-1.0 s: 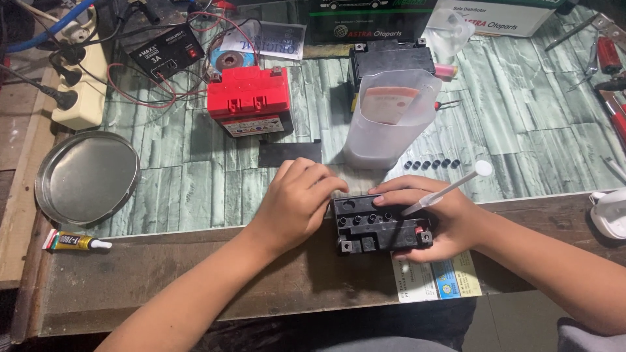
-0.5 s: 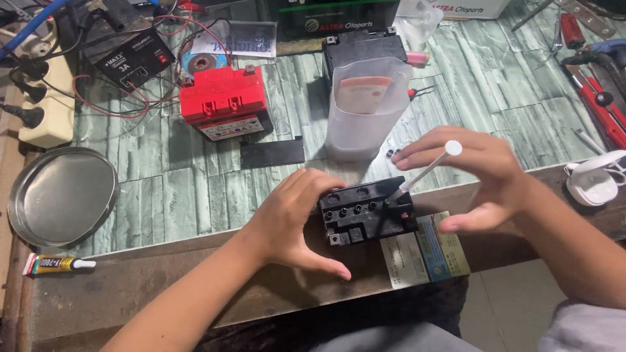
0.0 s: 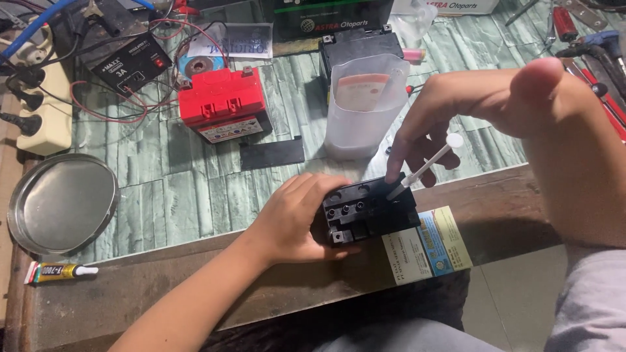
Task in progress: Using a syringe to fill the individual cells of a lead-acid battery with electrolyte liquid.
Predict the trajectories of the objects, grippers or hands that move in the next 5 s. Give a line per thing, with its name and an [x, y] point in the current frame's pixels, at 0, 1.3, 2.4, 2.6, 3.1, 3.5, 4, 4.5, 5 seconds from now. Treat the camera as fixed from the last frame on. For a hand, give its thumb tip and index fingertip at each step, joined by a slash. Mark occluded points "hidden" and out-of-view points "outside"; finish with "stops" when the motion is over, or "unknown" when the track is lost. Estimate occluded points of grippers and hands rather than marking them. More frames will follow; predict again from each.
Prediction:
thin syringe with white plunger: [423, 169] [415, 181] [407, 167] [407, 167] [411, 168] [421, 177] [430, 178] [426, 178] [423, 168]
right hand: [556, 57]/[393, 181] [396, 231]/[369, 175] [397, 233]/[370, 180] [394, 232]/[368, 180] [400, 238]/[365, 177] [400, 237]/[365, 177] [397, 239]/[366, 176] [400, 239]/[367, 179] [538, 116]/[394, 173]

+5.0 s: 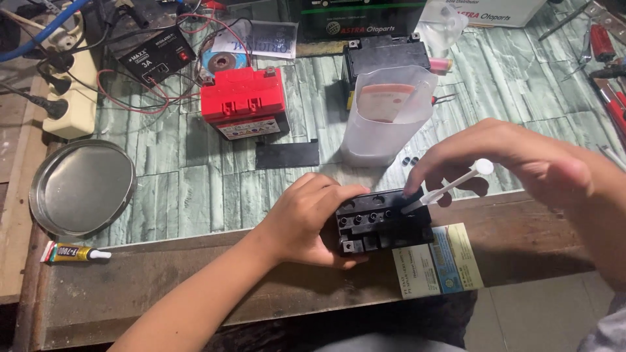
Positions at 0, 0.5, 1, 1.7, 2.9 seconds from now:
thin syringe with white plunger: [442, 191] [457, 178] [526, 65] [499, 97] [470, 121]
right hand: [578, 158]/[410, 191] [522, 140]/[442, 197] [581, 42]/[575, 54] [587, 96]/[517, 91] [544, 136]/[487, 125]

